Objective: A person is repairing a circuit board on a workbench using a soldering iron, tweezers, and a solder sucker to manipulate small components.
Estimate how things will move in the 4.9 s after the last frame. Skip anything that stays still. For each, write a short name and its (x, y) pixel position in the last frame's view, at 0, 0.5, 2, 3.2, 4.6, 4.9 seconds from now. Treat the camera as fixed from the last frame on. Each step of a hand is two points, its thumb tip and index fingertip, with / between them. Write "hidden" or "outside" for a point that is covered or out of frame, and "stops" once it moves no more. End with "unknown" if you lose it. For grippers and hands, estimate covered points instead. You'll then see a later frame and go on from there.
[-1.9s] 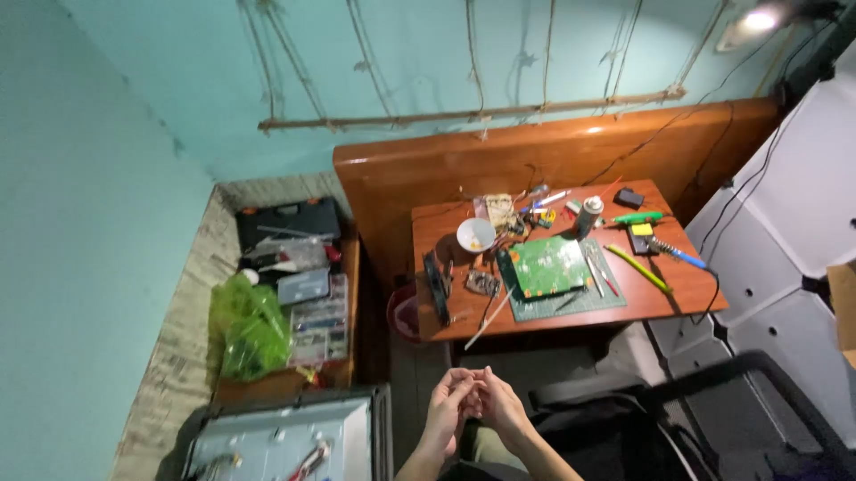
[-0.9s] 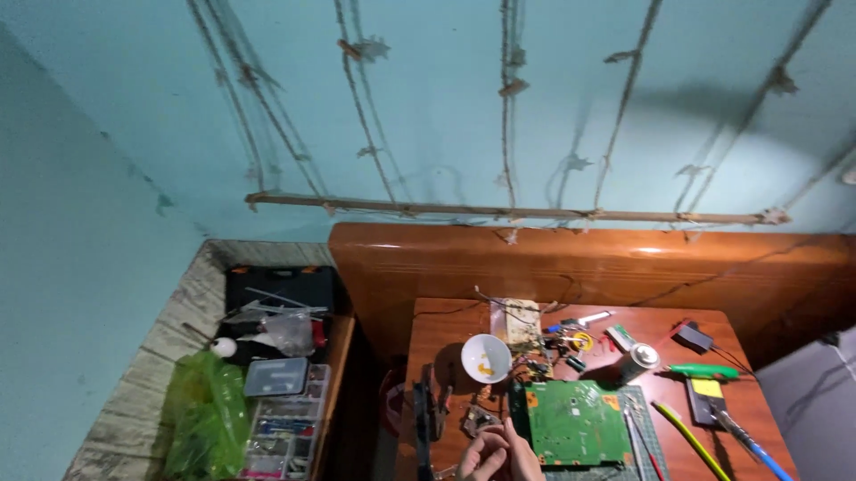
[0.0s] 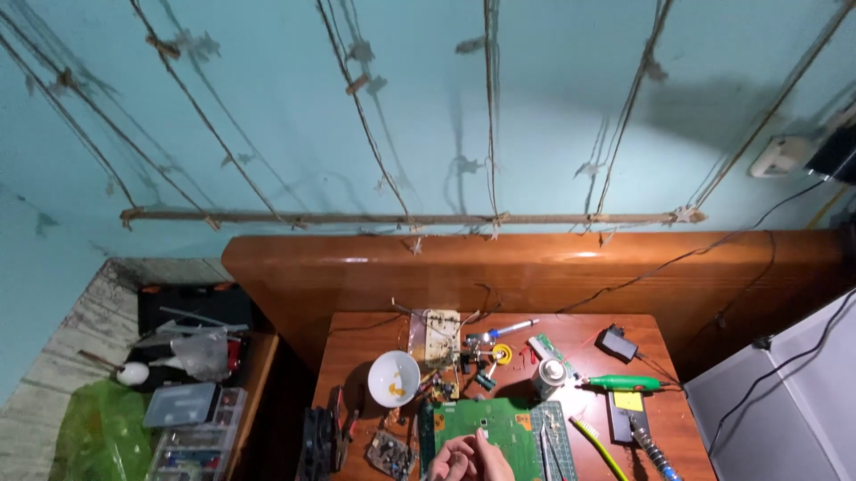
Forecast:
left hand: (465, 452)/(473, 452) outside outside (482, 465)/(482, 472) outside outside
right hand: (475, 428)/(448, 451) outside outside (497, 447)/(466, 450) outside outside

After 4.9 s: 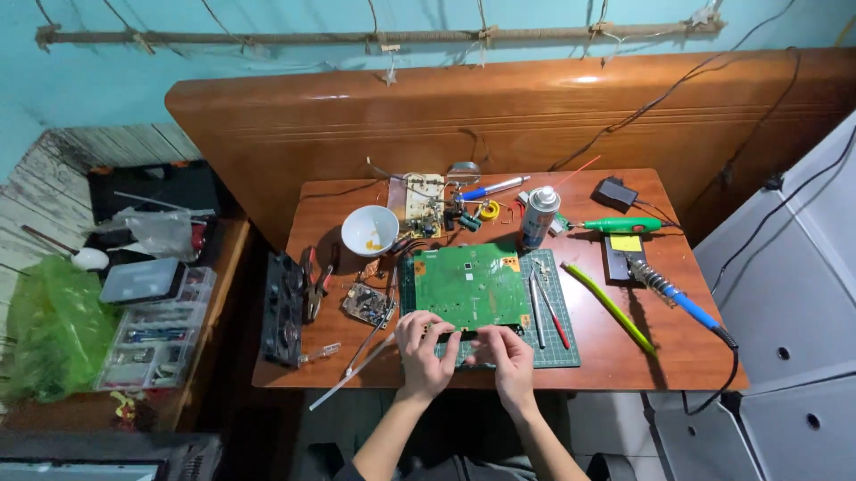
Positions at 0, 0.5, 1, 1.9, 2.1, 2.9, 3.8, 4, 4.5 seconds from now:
left hand: (455, 331)/(451, 330) (454, 325)/(446, 319) (446, 325)/(440, 317) (452, 319)/(444, 313) (450, 319)/(442, 311) (443, 321)/(438, 317) (446, 320)/(439, 315) stops
right hand: (491, 332)/(477, 333) (487, 351)/(508, 374) (487, 346)/(509, 369) (484, 345)/(505, 364) (484, 341)/(506, 362) (484, 343)/(505, 365) (481, 344)/(497, 365) stops

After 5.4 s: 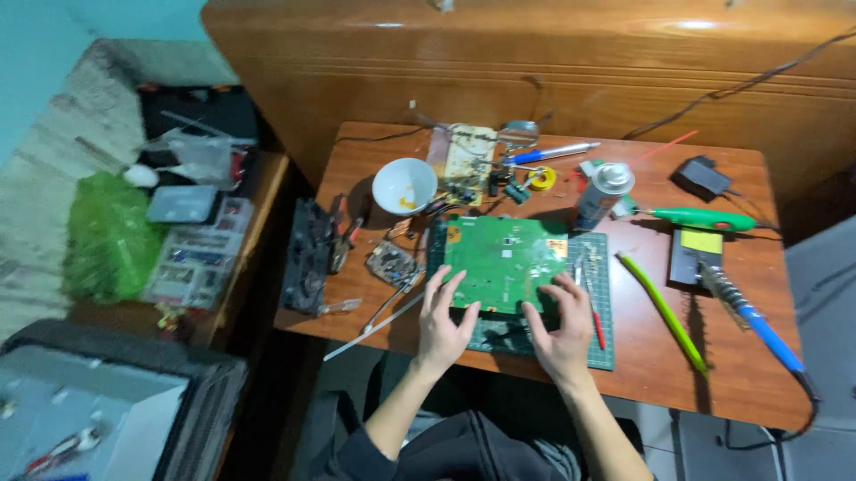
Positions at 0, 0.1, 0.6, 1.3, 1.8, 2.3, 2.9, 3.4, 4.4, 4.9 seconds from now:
long translucent grey strip: (376, 326) (376, 326) (376, 326) (376, 326) (376, 326) (376, 326) (380, 327) (386, 326) (448, 344) (448, 341)
silver craft knife: (579, 274) (579, 274) (579, 274) (579, 274) (579, 274) (579, 274) (579, 274) (589, 296) (599, 320) (576, 366)
black tweezers: (508, 334) (508, 334) (508, 334) (508, 334) (516, 330) (556, 311) (605, 288) (614, 284) stops
left hand: (477, 304)/(465, 272) (474, 302)/(458, 270) (451, 303)/(440, 280) (491, 300)/(479, 289) (470, 294)/(468, 299) (458, 303)/(454, 297) (424, 304)/(426, 298) (423, 311)/(425, 300) (478, 339)/(502, 329) (500, 335)/(498, 330)
right hand: (526, 303)/(543, 290) (520, 303)/(543, 290) (601, 314)/(596, 305) (593, 312)/(591, 311) (541, 329)/(541, 328) (617, 315)/(612, 310) (618, 306)/(623, 303) (575, 302)/(588, 281) (585, 331)/(602, 313) (551, 346)/(555, 349)

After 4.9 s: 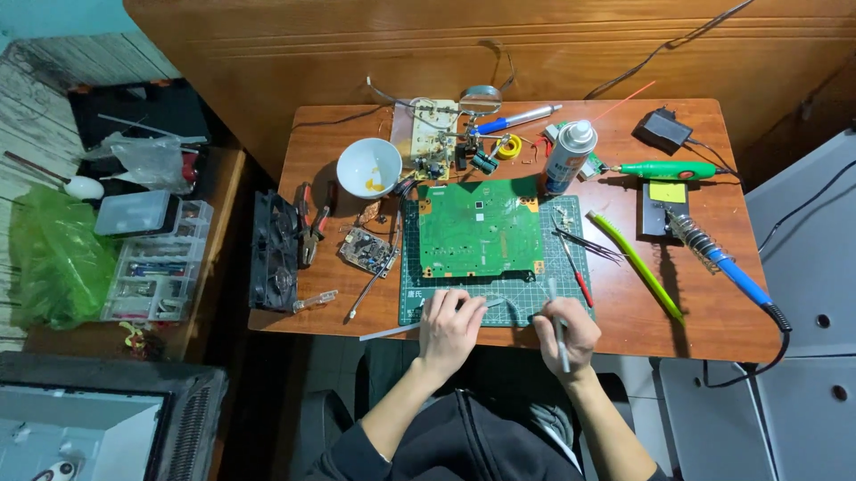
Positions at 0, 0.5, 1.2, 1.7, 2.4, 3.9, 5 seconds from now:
silver craft knife: (559, 327) (543, 328) (543, 311) (530, 320) (532, 324) (516, 329) (516, 329)
right hand: (534, 312)/(538, 314) (523, 302)/(516, 299) (520, 305)/(517, 306) (508, 309)/(508, 310) (508, 307)/(515, 313) (498, 315)/(504, 319) (499, 312)/(506, 319)

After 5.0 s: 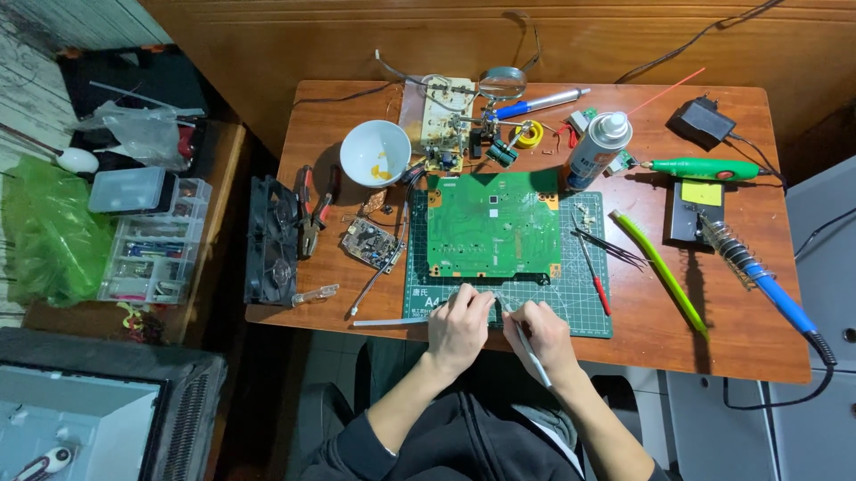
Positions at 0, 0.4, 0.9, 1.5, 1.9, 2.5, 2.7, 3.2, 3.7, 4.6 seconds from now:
silver craft knife: (527, 346) (528, 346) (530, 347) (527, 346) (528, 341) (543, 345) (553, 345) (539, 343) (550, 341) (543, 345)
right hand: (508, 316)/(514, 324) (507, 315)/(515, 327) (511, 317)/(516, 328) (513, 316)/(518, 327) (514, 312)/(517, 323) (527, 312)/(531, 321) (541, 311)/(544, 326) (527, 316)/(527, 321) (540, 317)/(530, 314) (517, 318)/(517, 310)

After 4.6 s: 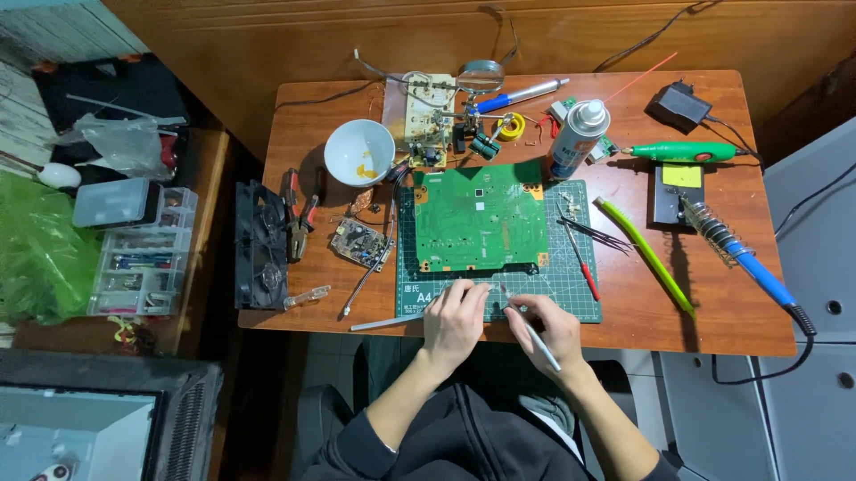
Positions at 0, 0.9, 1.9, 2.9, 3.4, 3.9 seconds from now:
right hand: (507, 309)/(507, 301) (504, 307)/(509, 317) (502, 311)/(513, 317) (501, 302)/(508, 309) (506, 313)/(512, 318) (507, 309)/(511, 319)

